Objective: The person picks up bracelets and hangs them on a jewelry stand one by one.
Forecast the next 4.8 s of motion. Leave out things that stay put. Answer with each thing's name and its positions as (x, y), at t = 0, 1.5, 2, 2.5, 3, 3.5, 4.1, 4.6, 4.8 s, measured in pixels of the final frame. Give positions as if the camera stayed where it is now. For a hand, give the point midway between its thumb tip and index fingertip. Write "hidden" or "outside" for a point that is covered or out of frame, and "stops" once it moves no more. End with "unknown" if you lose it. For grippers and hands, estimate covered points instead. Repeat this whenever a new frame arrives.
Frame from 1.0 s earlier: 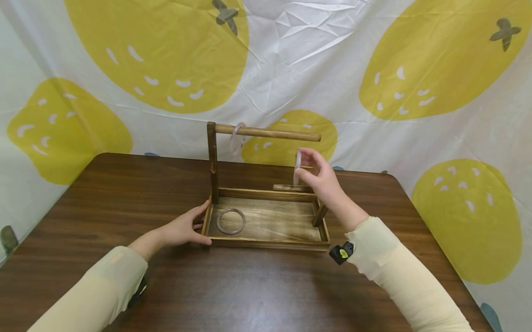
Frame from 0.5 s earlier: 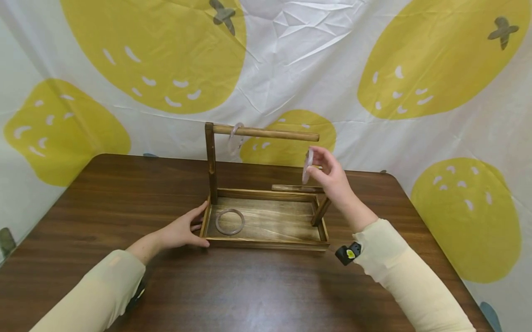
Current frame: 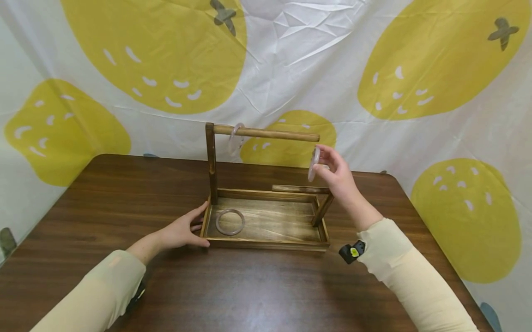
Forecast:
translucent pale pink bangle: (314, 164) (323, 150) (322, 146) (320, 143) (318, 139) (316, 136) (308, 133) (303, 131) (300, 131)
right hand: (315, 157) (324, 142) (324, 138) (321, 135) (319, 132) (315, 130) (307, 128) (302, 128) (300, 127)

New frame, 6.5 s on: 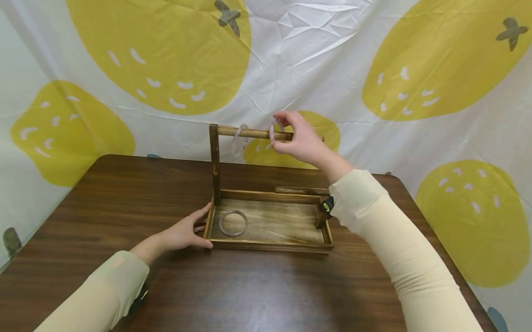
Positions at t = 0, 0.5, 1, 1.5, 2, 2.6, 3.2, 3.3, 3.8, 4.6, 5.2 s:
translucent pale pink bangle: (274, 134) (268, 135) (266, 139) stops
right hand: (276, 132) (270, 134) (267, 139) (266, 140) (264, 140) (266, 137) (269, 147) (267, 151) (262, 170) (249, 195) (240, 207)

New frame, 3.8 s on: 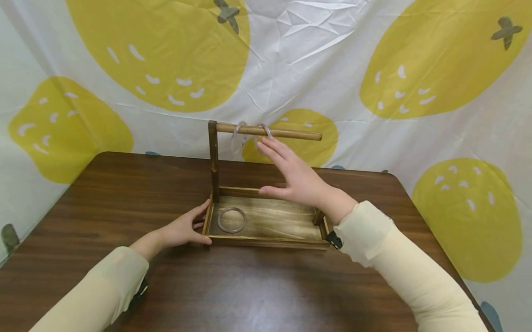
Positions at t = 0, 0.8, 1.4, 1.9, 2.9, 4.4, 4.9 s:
right hand: (261, 167) (247, 191) (238, 204) (241, 206) (237, 210) (231, 216) (230, 215)

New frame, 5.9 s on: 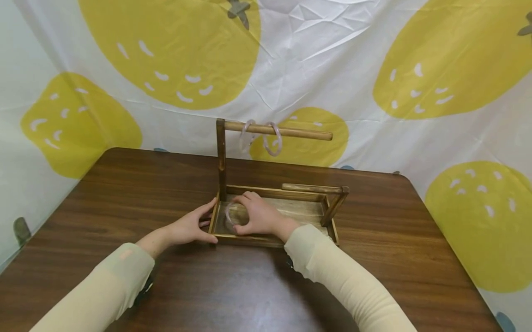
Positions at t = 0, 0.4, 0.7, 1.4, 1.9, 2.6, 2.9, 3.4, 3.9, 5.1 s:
translucent pale pink bangle: (237, 215) (236, 213) (237, 212) (240, 208) (241, 206) (241, 202) (243, 197) (244, 193) (251, 188) (279, 174)
right hand: (238, 211) (237, 210) (238, 209) (241, 205) (242, 203) (243, 198) (244, 194) (245, 191) (252, 186) (279, 171)

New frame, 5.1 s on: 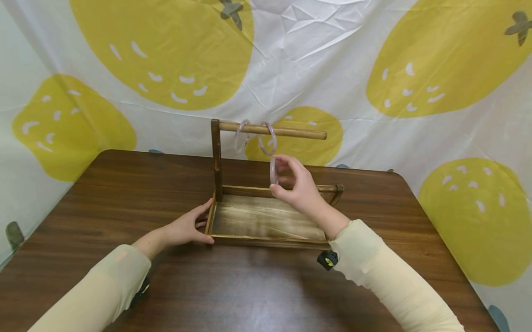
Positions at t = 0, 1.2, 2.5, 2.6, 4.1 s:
translucent pale pink bangle: (274, 173) (301, 167) (327, 162) (329, 161) (330, 144)
right hand: (274, 171) (302, 162) (327, 155) (329, 154) (330, 138)

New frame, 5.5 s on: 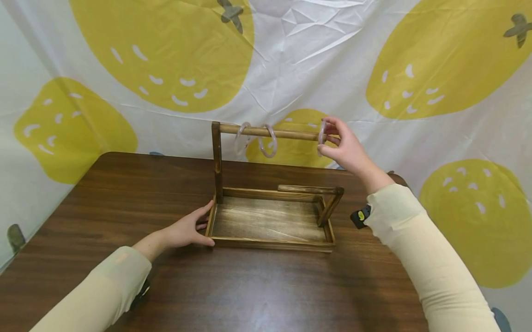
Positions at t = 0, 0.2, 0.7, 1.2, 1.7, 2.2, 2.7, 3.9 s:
translucent pale pink bangle: (322, 137) (321, 136) (316, 133) (311, 132) (305, 132) (298, 134) (293, 136) (288, 142)
right hand: (320, 134) (319, 133) (314, 131) (310, 131) (304, 132) (297, 134) (292, 138) (287, 142)

